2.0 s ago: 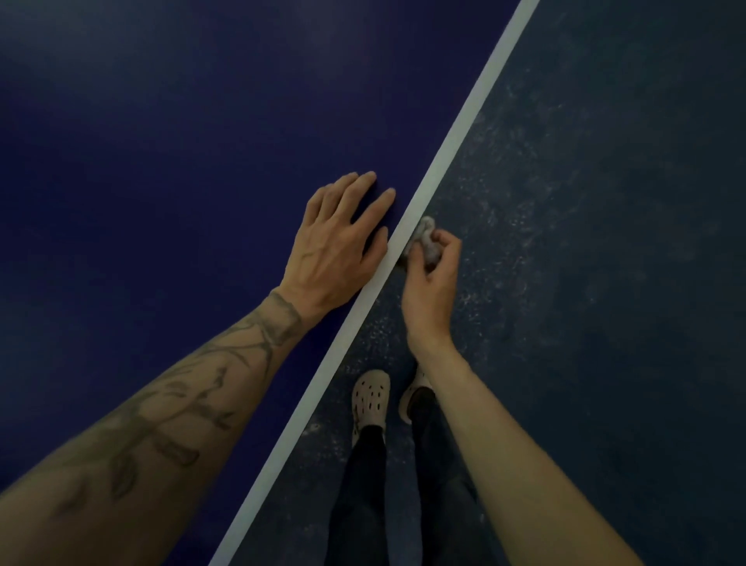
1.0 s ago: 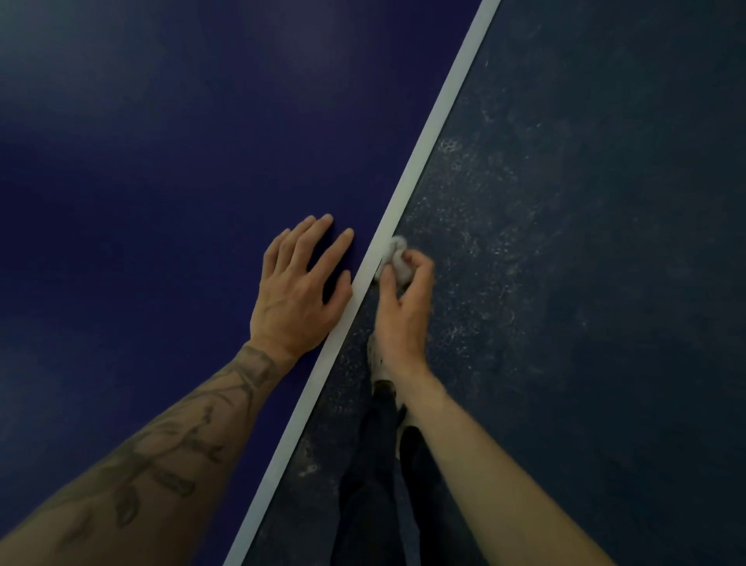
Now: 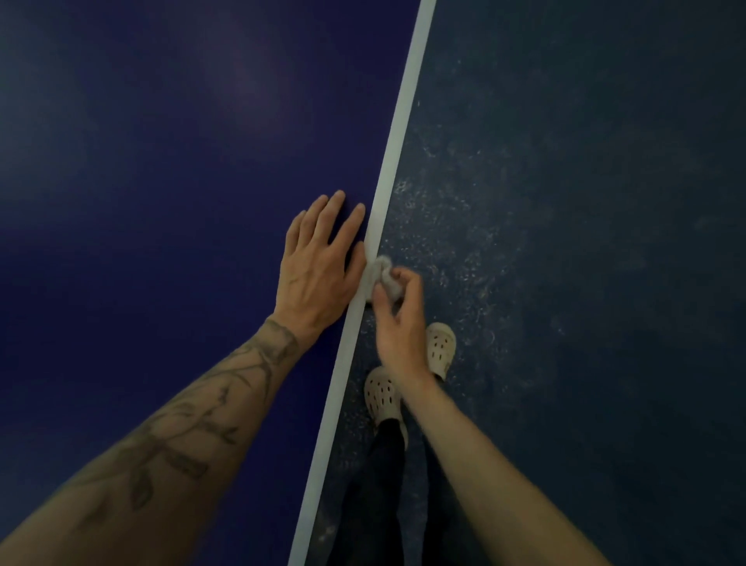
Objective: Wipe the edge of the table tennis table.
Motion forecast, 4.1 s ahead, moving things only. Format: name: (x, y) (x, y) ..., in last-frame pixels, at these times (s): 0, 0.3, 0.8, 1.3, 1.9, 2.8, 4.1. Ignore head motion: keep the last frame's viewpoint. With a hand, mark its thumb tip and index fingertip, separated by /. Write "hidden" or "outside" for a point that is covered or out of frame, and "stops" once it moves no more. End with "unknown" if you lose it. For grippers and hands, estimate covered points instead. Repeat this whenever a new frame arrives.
small crumpled gray cloth: (384, 278) (405, 194) (422, 116) (430, 81) (440, 33) outside outside
left hand: (356, 241)/(352, 201) (380, 158)/(376, 121) (386, 131)/(380, 90) (383, 134)/(379, 90) (405, 22)/outside outside outside
right hand: (377, 282)/(382, 270) (400, 197)/(404, 188) (417, 121)/(421, 111) (423, 85)/(427, 77) (433, 37)/(439, 30) outside outside

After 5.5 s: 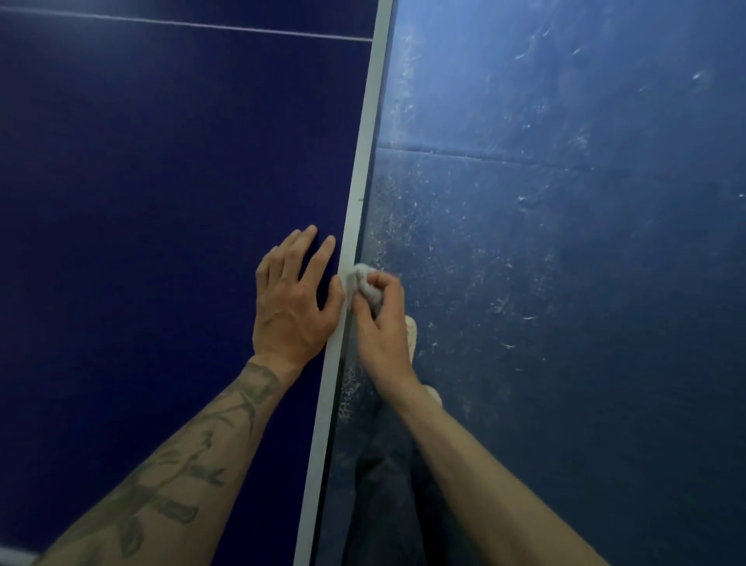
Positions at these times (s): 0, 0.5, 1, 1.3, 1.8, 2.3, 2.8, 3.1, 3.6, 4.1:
small crumpled gray cloth: (365, 284) (376, 209) (388, 144) (394, 103) (403, 35) outside outside outside outside outside
left hand: (332, 273)/(322, 235) (343, 179)/(331, 145) (365, 74)/(356, 46) (374, 25)/outside (370, 32)/outside (374, 8)/outside outside outside outside outside
right hand: (355, 290)/(359, 276) (369, 216)/(372, 204) (378, 154)/(384, 133) (385, 111)/(389, 96) (394, 41)/(398, 31) outside outside outside outside outside

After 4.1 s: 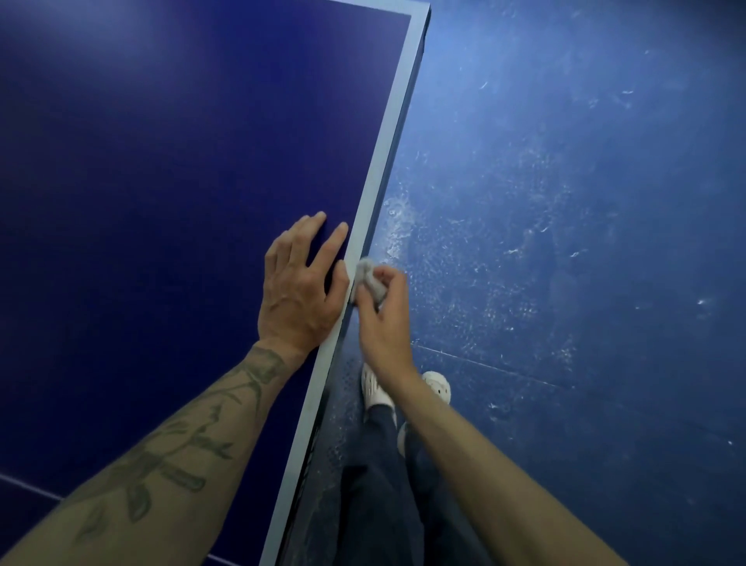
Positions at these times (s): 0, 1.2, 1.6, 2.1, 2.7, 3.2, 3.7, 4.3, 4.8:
small crumpled gray cloth: (369, 280) (424, 75) (435, 33) outside outside outside outside outside outside
left hand: (336, 258)/(333, 220) (388, 67)/(384, 34) (391, 39)/(385, 10) (387, 46)/(384, 11) outside outside outside outside outside
right hand: (359, 281)/(365, 273) (414, 75)/(422, 65) (429, 37)/(435, 23) (432, 4)/outside outside outside outside outside outside

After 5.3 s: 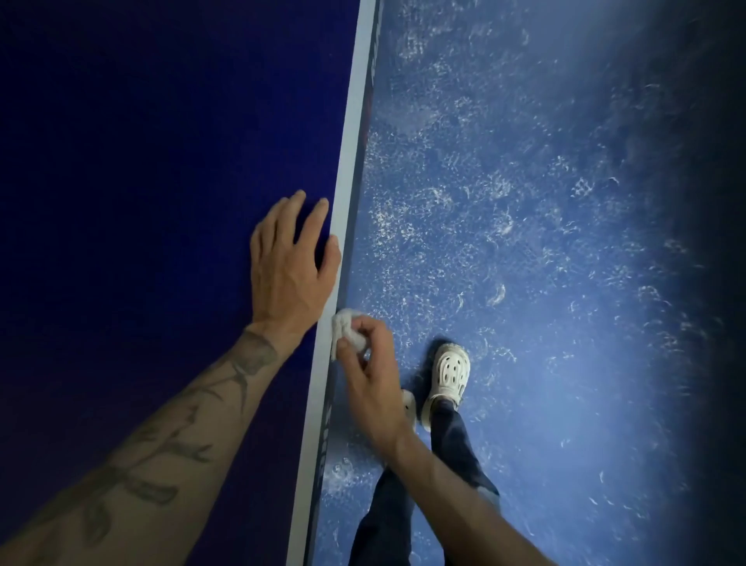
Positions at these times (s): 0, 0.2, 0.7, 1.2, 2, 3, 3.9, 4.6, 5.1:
small crumpled gray cloth: (349, 330) (357, 253) (363, 203) (367, 142) (380, 58) outside outside outside outside
left hand: (325, 234)/(315, 202) (326, 202)/(316, 169) (325, 206)/(314, 172) (324, 198)/(314, 165) outside outside outside outside outside
right hand: (342, 333)/(345, 323) (352, 256)/(354, 246) (357, 210)/(360, 202) (362, 146)/(366, 137) (374, 63)/(378, 54) outside outside outside outside

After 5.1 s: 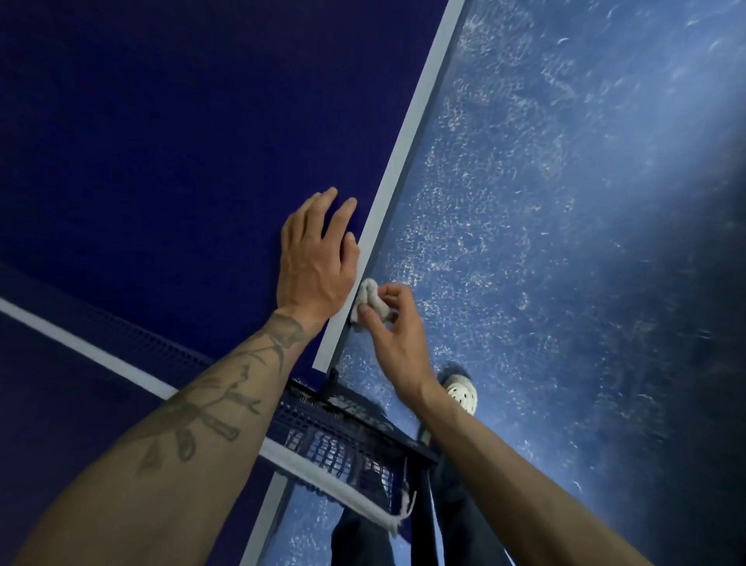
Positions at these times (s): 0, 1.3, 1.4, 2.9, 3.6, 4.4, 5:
small crumpled gray cloth: (371, 300) (441, 98) (456, 61) outside outside outside outside
left hand: (343, 233)/(343, 201) (408, 80)/(404, 54) (414, 63)/(410, 36) outside outside outside outside
right hand: (362, 306)/(371, 299) (434, 93)/(439, 97) (450, 60)/(457, 59) outside outside outside outside

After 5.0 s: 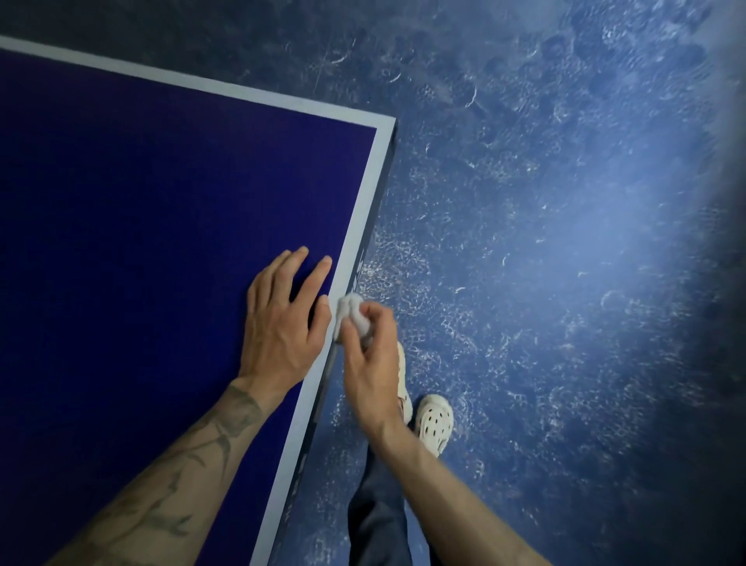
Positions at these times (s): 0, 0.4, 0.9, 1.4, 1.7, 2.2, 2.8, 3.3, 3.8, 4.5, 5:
small crumpled gray cloth: (352, 315) (391, 179) (406, 120) (372, 108) (380, 106) (294, 79) (223, 75) (149, 57) (98, 50) outside outside
left hand: (318, 292)/(317, 255) (345, 190)/(342, 158) (355, 162)/(349, 129) (316, 134)/(285, 117) (272, 115)/(239, 110) (186, 80)/(155, 83) (182, 87)/(151, 89) (66, 66)/(39, 76) (65, 66)/(38, 76) outside outside
right hand: (346, 314)/(351, 306) (387, 184)/(393, 179) (402, 118)/(406, 115) (376, 109)/(368, 103) (386, 117)/(375, 103) (298, 93)/(279, 76) (228, 88)/(206, 69) (162, 72)/(133, 50) (102, 59)/(86, 49) outside outside

